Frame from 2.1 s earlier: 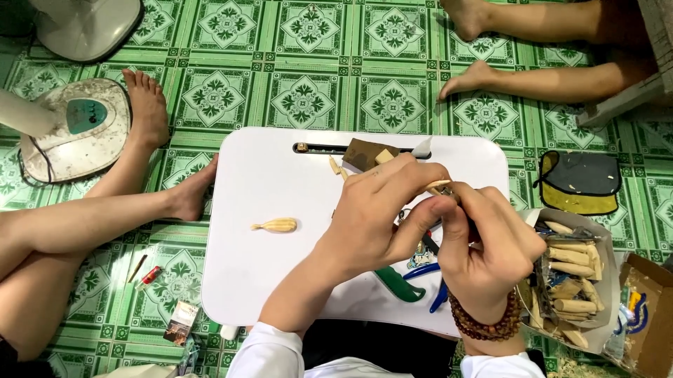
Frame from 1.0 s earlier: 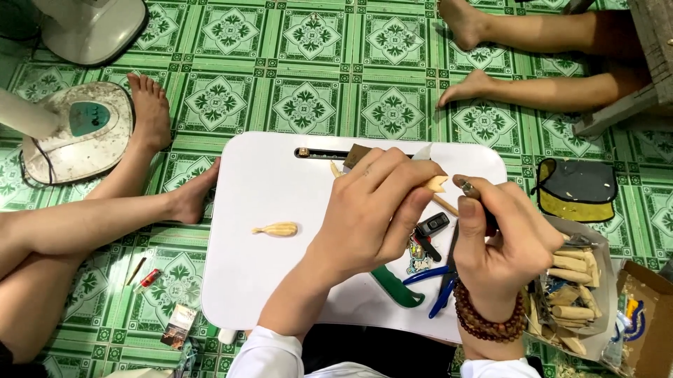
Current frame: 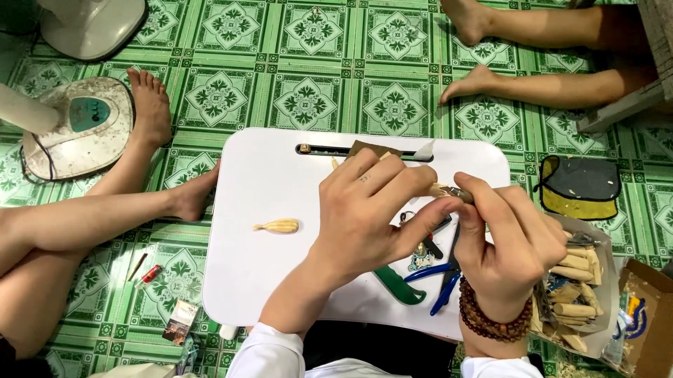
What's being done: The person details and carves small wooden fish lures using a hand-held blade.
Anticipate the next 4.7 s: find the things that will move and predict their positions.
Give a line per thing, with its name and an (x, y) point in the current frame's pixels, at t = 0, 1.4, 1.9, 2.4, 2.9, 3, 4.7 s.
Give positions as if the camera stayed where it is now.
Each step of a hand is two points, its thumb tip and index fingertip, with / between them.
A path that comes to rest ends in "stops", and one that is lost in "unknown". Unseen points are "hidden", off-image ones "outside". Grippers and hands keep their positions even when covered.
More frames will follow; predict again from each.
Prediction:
small notched wooden lure piece: (435, 190) (435, 178) (431, 176) (432, 180) (443, 178) (443, 179) hidden
slim black craft knife: (464, 196) (462, 227) (473, 214) (470, 206) (457, 204) (459, 204) hidden
left hand: (455, 198)/(427, 185) (439, 195)/(441, 175) (422, 187)/(440, 169) (429, 195)/(444, 162) (442, 196)/(447, 166) (445, 195)/(444, 166) (398, 183)/(386, 184)
right hand: (460, 202)/(462, 178) (447, 208)/(446, 183) (460, 202)/(455, 181) (461, 209)/(458, 185) (450, 204)/(457, 184) (454, 201)/(459, 181) unknown

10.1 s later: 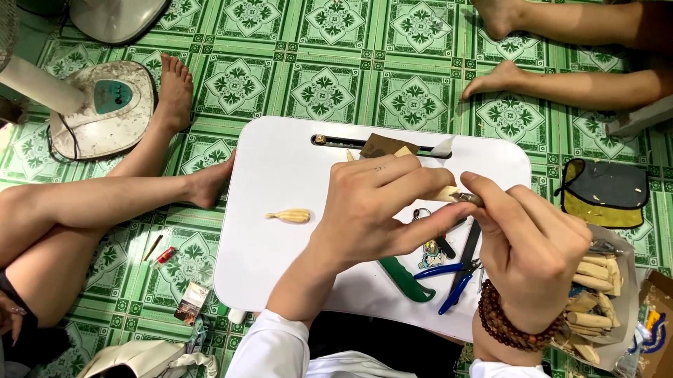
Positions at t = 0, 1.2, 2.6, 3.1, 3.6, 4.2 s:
small notched wooden lure piece: (443, 194) (456, 188) (434, 188) (449, 185) (449, 183) (442, 188)
slim black craft knife: (473, 200) (465, 213) (456, 236) (457, 223) (460, 219) (455, 218)
left hand: (470, 203)/(447, 184) (452, 203)/(460, 192) (437, 204)/(441, 185) (449, 200)/(453, 189) (445, 193)/(461, 187) (446, 205)/(440, 183)
right hand: (470, 210)/(467, 179) (472, 225)/(455, 215) (452, 229)/(434, 210) (454, 224)/(440, 201) (461, 214)/(436, 210) (451, 226)/(445, 202)

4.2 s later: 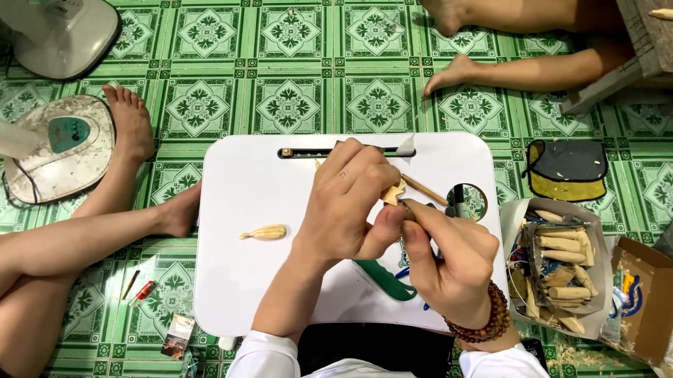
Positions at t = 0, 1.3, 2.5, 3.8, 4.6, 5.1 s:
small notched wooden lure piece: (392, 193) (409, 181) (399, 176) (402, 186) (289, 239) (249, 258)
slim black craft knife: (413, 218) (432, 217) (428, 212) (468, 200) (374, 195) (364, 227)
left hand: (395, 210)/(393, 187) (408, 197)/(410, 180) (407, 192)/(407, 179) (400, 191)/(404, 176) (281, 200)/(301, 209) (241, 259)/(256, 265)
right hand: (410, 227)/(404, 203) (424, 209)/(426, 186) (420, 198)/(423, 180) (454, 190)/(447, 166) (364, 191)/(382, 200) (364, 236)/(371, 223)

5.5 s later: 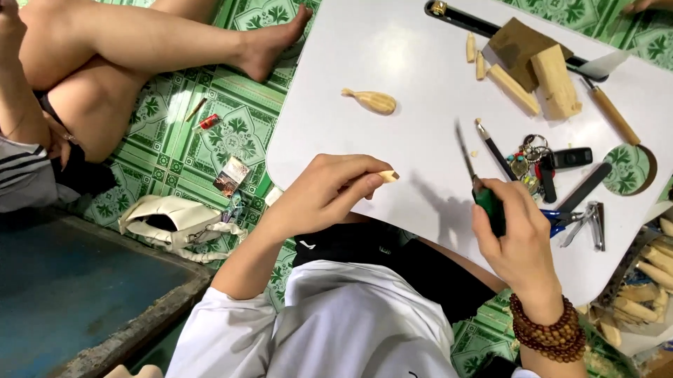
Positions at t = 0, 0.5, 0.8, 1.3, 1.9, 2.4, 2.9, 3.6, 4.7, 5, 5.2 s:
small notched wooden lure piece: (386, 176) (420, 220) (422, 226) (421, 226) (432, 195) (422, 197) (422, 204) (423, 211) (424, 214) (427, 213) (429, 217)
green-handled utility knife: (485, 197) (477, 248) (482, 250) (498, 236) (455, 240) (442, 239) (457, 230) (489, 242) (497, 238) (483, 243) (483, 244)
left hand: (380, 179)/(392, 178) (432, 252)/(431, 221) (434, 259)/(440, 221) (436, 244)/(408, 234) (432, 204)/(442, 190) (433, 213)/(441, 191) (442, 214)/(432, 202) (426, 218)/(434, 204) (437, 226)/(426, 206) (437, 244)/(440, 205) (436, 249)/(437, 210)
right hand: (478, 205)/(484, 183) (460, 259)/(458, 223) (466, 265)/(464, 229) (488, 253)/(494, 214) (439, 252)/(457, 214) (430, 251)/(442, 218) (435, 244)/(445, 218) (480, 253)/(484, 221) (492, 241)/(478, 223) (474, 243)/(462, 231) (475, 248)/(461, 231)

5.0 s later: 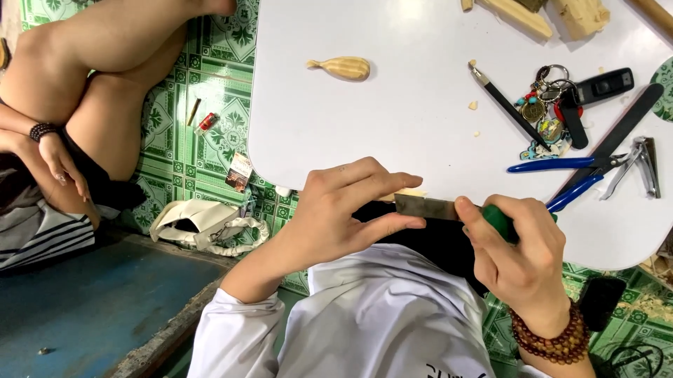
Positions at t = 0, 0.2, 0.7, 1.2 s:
small notched wooden lure piece: (405, 193) (407, 197) (417, 191) (395, 168)
green-handled utility knife: (481, 215) (479, 218) (487, 213) (496, 204)
left hand: (421, 226)/(418, 182) (420, 232)/(415, 188) (423, 215)/(415, 187) (401, 174)/(410, 156)
right hand: (480, 211)/(460, 202) (480, 218)/(458, 203) (493, 213)/(466, 197) (486, 213)/(505, 169)

